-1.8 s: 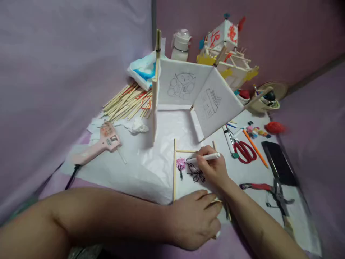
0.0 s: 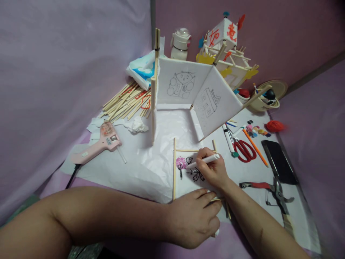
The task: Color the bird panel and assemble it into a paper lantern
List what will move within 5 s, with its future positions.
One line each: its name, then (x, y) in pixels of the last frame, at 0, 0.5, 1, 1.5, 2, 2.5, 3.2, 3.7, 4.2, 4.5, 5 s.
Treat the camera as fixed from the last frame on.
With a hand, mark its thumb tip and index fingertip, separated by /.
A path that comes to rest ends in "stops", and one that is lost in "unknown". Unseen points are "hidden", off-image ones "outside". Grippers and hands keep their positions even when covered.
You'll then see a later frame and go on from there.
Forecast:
white marker with pink tip: (204, 161) (202, 163) (201, 161) (198, 162) (197, 163) (198, 164) (208, 160) (212, 160) (245, 180) (271, 195) hidden
small white marker cap: (217, 232) (217, 232) (217, 232) (217, 233) (217, 233) (217, 232) (216, 232) (214, 228) (213, 230) outside (202, 193)
left hand: (218, 233)/(213, 220) (218, 232)/(212, 220) (219, 233)/(213, 219) (219, 232)/(213, 219) (219, 233)/(213, 220) (219, 233)/(213, 220) (218, 234)/(213, 220) (216, 235)/(210, 216) (217, 238)/(210, 220) outside/(220, 255) (207, 190)/(194, 197)
right hand: (197, 158)/(200, 165) (196, 160)/(199, 166) (196, 159)/(197, 164) (192, 160)/(193, 164) (192, 162)/(193, 166) (193, 162)/(194, 167) (200, 158)/(203, 163) (205, 158)/(206, 163) (237, 175)/(234, 171) (273, 190)/(258, 186) unknown

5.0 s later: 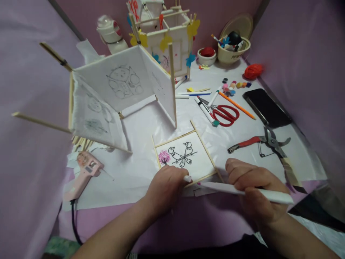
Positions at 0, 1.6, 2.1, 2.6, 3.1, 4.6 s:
white marker with pink tip: hidden (236, 215) (213, 179) (221, 190) (222, 134) (203, 125)
small white marker cap: (188, 178) (206, 215) hidden hidden hidden hidden
left hand: (188, 175)/(183, 184) (212, 227)/(196, 222) (197, 195)/(189, 196) (204, 204)/(195, 204) (189, 185)/(187, 169) (195, 195)/(199, 193)

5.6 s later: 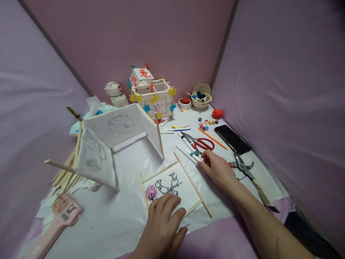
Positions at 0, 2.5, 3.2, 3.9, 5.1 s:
right hand: (200, 162)/(203, 160) (131, 56)/(139, 81) (161, 150)/(161, 151) (173, 133)/(171, 133) (196, 146)/(198, 147)

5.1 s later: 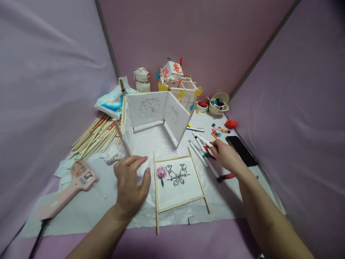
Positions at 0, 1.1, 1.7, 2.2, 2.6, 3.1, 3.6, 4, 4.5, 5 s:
white marker with yellow tip: (204, 141) (201, 187) (208, 198) (219, 208) (236, 223) (263, 179) (211, 164) (211, 167) (209, 167) (206, 168)
small white marker cap: hidden hidden hidden hidden (212, 235) (219, 257) (214, 246) (213, 241) (212, 239) (212, 238)
left hand: (147, 168)/(147, 158) (193, 202)/(184, 199) (198, 213)/(187, 211) (203, 223)/(191, 231) (224, 239)/(200, 258) outside/(208, 251) (220, 249)/(209, 234) (218, 247)/(206, 232) (216, 246)/(206, 229) (216, 245)/(206, 228)
right hand: (211, 147)/(211, 149) (201, 175)/(206, 187) (200, 192)/(203, 201) (211, 203)/(208, 213) (236, 209)/(231, 227) (263, 170)/(253, 178) (204, 163)/(202, 161) (206, 163)/(203, 167) (201, 165)/(201, 167) (200, 165)/(198, 168)

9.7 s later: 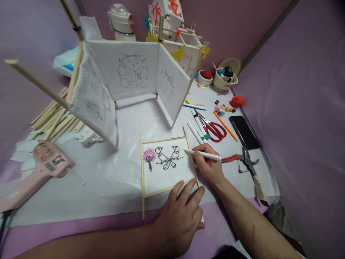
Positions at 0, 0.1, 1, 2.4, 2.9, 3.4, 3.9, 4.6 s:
white marker with yellow tip: (203, 154) (203, 153) (207, 156) (211, 152) (204, 150) (206, 153) (205, 152) (203, 151)
right hand: (196, 152)/(194, 153) (195, 151)/(193, 152) (199, 152)/(199, 158) (202, 148)/(200, 150) (195, 147)/(197, 151) (197, 150)/(200, 156) (194, 150)/(198, 155) (193, 149)/(195, 153)

